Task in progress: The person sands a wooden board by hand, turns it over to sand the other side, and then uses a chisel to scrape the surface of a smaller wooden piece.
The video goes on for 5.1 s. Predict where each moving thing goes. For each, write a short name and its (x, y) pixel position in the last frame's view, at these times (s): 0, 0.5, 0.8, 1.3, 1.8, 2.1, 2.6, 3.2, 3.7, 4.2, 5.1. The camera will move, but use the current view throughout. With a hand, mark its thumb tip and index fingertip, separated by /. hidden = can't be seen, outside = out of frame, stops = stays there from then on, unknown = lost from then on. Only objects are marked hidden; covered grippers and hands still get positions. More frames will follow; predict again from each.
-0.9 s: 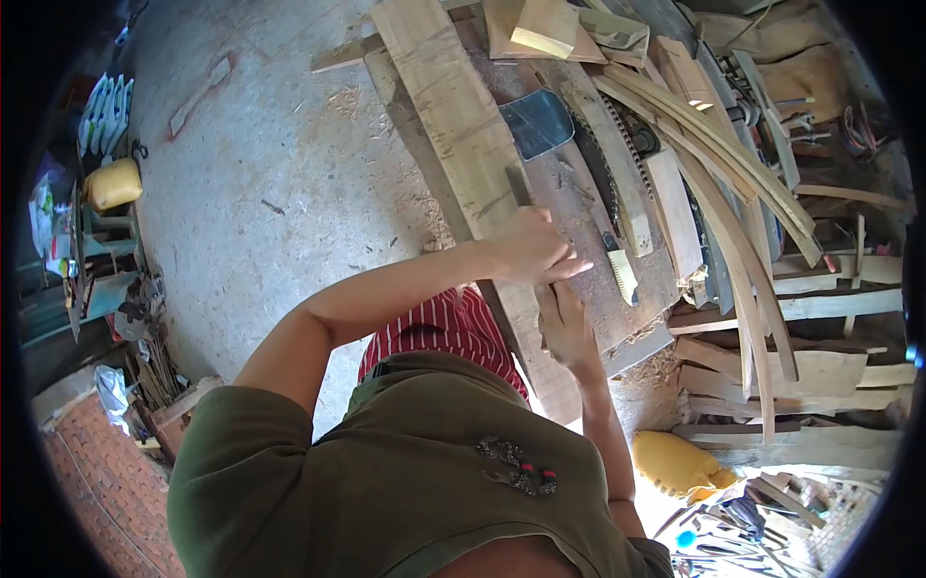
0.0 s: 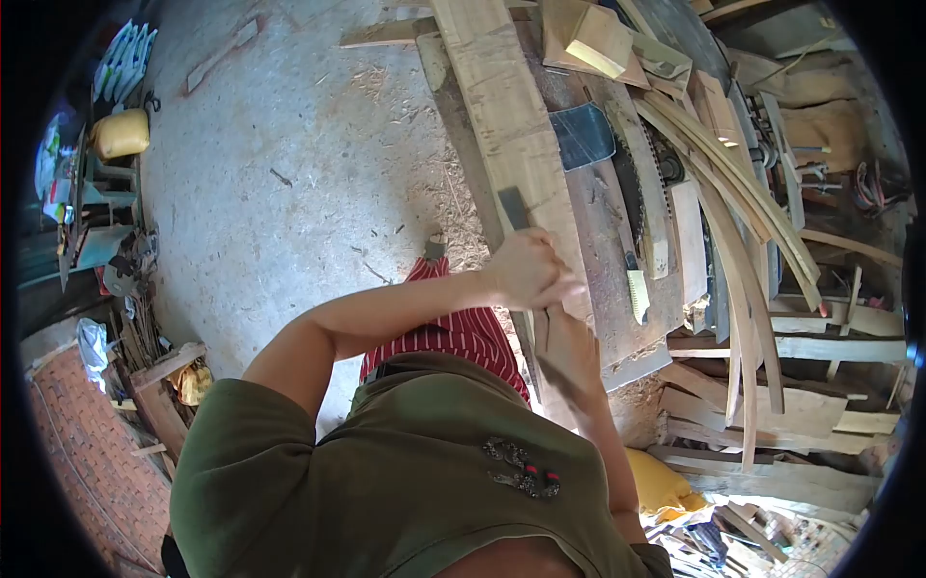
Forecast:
flat metal file with wooden handle: (532, 275) (533, 242) (548, 198) (590, 249) (586, 245) (583, 234) (576, 227) (577, 242) (577, 268) (591, 290) (597, 279)
long wide wooden board: (521, 166) (521, 166) (521, 166) (524, 188) (516, 183) (517, 181) (511, 176) (514, 178) stops
left hand: (574, 281)/(552, 276) (581, 246)/(548, 249) (590, 220)/(564, 220) (499, 134)/(484, 104) (498, 133)/(481, 104) (499, 131)/(484, 102) (499, 130)/(484, 101) (500, 127)/(489, 98) (561, 135)/(557, 126) (604, 184)/(601, 176) (640, 298)/(599, 301)
right hand: (536, 303)/(543, 295) (538, 274)/(547, 269) (552, 244)/(557, 237) (594, 262)/(598, 233) (593, 252)/(583, 234) (587, 243)/(588, 220) (577, 237)/(584, 212) (579, 238)/(582, 214) (580, 277)/(578, 254) (595, 290)/(597, 269) (596, 319)/(596, 326)

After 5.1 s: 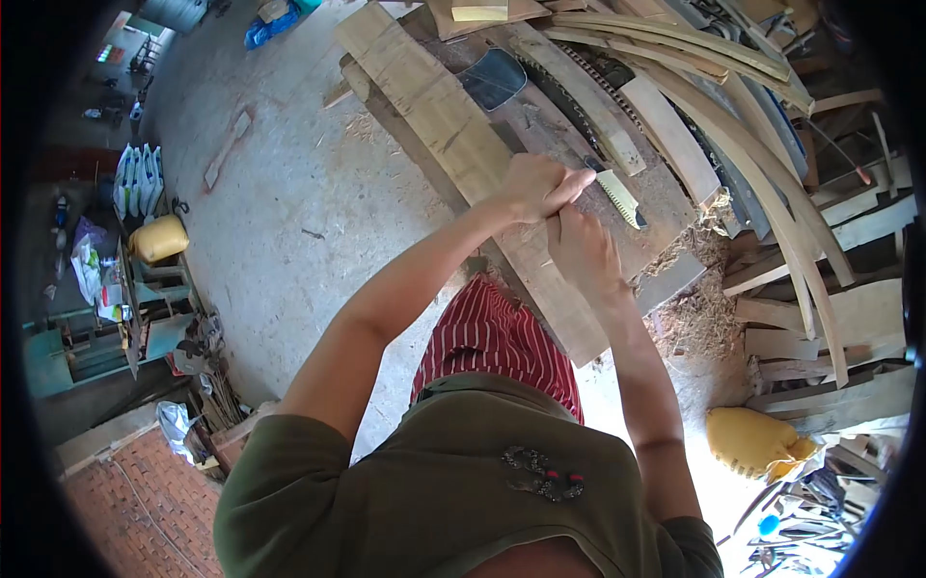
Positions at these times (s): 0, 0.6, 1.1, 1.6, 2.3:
flat metal file with wooden handle: (541, 185) (509, 153) (473, 124) (460, 151) (468, 183)
left hand: (594, 185)/(561, 210) (563, 159)/(539, 177) (524, 118)/(516, 147) (504, 145)/(489, 168) (514, 183)/(497, 195)
right hand: (557, 225)/(567, 235) (530, 193)/(543, 199) (492, 160)/(508, 170) (478, 185)/(493, 191) (482, 218)/(498, 218)

